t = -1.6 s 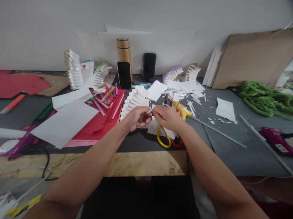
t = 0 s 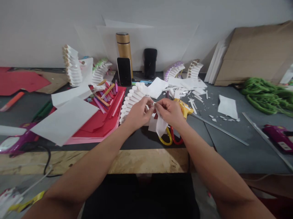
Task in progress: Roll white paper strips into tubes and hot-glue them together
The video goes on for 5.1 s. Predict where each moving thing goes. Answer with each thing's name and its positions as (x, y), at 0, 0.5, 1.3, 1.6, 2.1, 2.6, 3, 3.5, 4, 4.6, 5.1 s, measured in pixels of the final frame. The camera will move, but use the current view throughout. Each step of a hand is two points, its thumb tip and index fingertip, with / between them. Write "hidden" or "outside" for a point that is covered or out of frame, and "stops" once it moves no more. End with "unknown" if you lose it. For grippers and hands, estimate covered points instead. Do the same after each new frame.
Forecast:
small white paper piece: (161, 124) (160, 124) (161, 120) (159, 120) (163, 120) (160, 121) (154, 121) (158, 121) (158, 118) (164, 116) (162, 116)
left hand: (153, 108)/(153, 105) (152, 107)/(158, 104) (153, 102)/(155, 102) (152, 104)/(155, 103) (154, 103)/(154, 104) (155, 105)/(155, 106) (151, 105)/(154, 105) (154, 104)/(158, 104) (150, 103)/(153, 103) stops
right hand: (155, 105)/(156, 109) (155, 105)/(156, 110) (155, 103)/(156, 104) (152, 105)/(156, 106) (154, 103)/(157, 105) (155, 105)/(158, 107) (154, 104)/(154, 106) (155, 104)/(156, 106) (151, 105)/(157, 106) (164, 92)/(160, 102) (152, 103)/(152, 110)

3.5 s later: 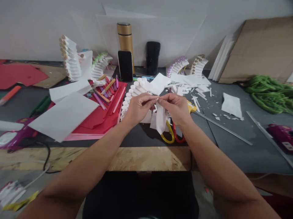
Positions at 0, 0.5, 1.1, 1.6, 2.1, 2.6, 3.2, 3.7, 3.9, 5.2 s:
small white paper piece: (161, 118) (161, 116) (167, 114) (166, 113) (164, 119) (169, 113) (161, 114) (169, 113) (170, 112) (159, 103)
left hand: (158, 101)/(161, 101) (153, 100)/(156, 99) (155, 98)/(156, 97) (154, 100)/(157, 99) (155, 101)/(158, 101) (154, 102)/(160, 101) (157, 102)/(158, 103) (155, 100)/(159, 102) (157, 101)/(160, 102) (154, 102)/(155, 101)
right hand: (158, 101)/(160, 102) (155, 102)/(160, 103) (169, 88)/(163, 99) (156, 100)/(156, 107) (158, 103)/(159, 107) (156, 100)/(158, 106) (158, 103)/(158, 108) (156, 98)/(160, 105) (157, 98)/(160, 104) (153, 105)/(160, 103)

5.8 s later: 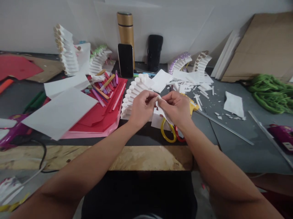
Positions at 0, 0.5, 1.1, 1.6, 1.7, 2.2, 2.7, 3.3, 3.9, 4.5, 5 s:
small white paper piece: (162, 109) (166, 108) (166, 109) (166, 109) (168, 110) (165, 108) (161, 100) (167, 100) (165, 107) (169, 111) (170, 105)
right hand: (158, 101)/(163, 103) (159, 98)/(165, 101) (159, 98)/(163, 101) (158, 99)/(162, 102) (158, 99)/(163, 102) (158, 101)/(162, 101) (157, 103)/(160, 98) (164, 104)/(166, 98) (160, 100)/(168, 102) (164, 94)/(160, 100) (163, 95)/(163, 101)

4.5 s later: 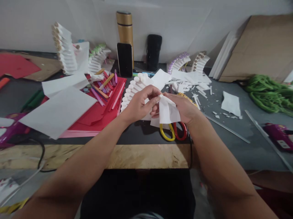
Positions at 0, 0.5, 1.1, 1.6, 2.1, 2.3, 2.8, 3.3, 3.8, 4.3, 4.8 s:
small white paper piece: (168, 110) (168, 104) (157, 96) (159, 97) (160, 98) (160, 97) (159, 96) (159, 97) (159, 99) (158, 97) (160, 98)
right hand: (163, 93)/(159, 99) (161, 94)/(162, 100) (156, 97)/(161, 105) (159, 98)/(165, 109) (161, 100)/(160, 105) (160, 98)/(160, 104) (159, 98)/(163, 103) (159, 99)/(160, 103) (158, 100)/(160, 105) (157, 99)/(160, 101) (159, 98)/(160, 101)

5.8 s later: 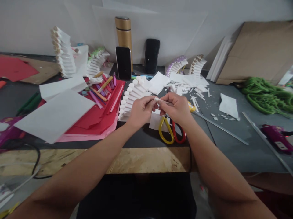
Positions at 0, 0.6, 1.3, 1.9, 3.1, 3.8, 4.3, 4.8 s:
left hand: (156, 101)/(160, 104) (157, 101)/(162, 99) (155, 99)/(157, 100) (154, 99)/(157, 98) (157, 101)/(161, 101) (156, 99)/(159, 98) (159, 101)/(162, 100) (152, 99)/(157, 99)
right hand: (157, 102)/(161, 105) (159, 101)/(161, 104) (157, 102)/(159, 105) (159, 99)/(156, 101) (159, 101)/(163, 112) (158, 101)/(158, 108) (158, 101)/(158, 109) (158, 97)/(157, 103)

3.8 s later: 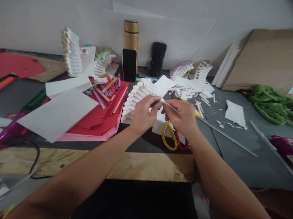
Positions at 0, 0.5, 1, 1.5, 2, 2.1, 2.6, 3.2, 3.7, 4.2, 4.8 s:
left hand: (161, 103)/(164, 102) (164, 105)/(167, 104) (157, 103)/(161, 102) (159, 102)/(161, 101) (163, 104)/(166, 103) (164, 106)/(165, 105) (161, 104)/(162, 104) (157, 101)/(158, 101) (160, 102)/(161, 102) (159, 102)/(160, 102) (162, 103)/(163, 103)
right hand: (163, 104)/(162, 112) (163, 105)/(163, 113) (164, 101)/(162, 107) (161, 105)/(162, 113) (166, 106)/(164, 112) (165, 107)/(165, 114) (163, 105)/(164, 112) (167, 95)/(162, 103) (165, 100)/(164, 103) (161, 104)/(164, 105) (163, 104)/(165, 106)

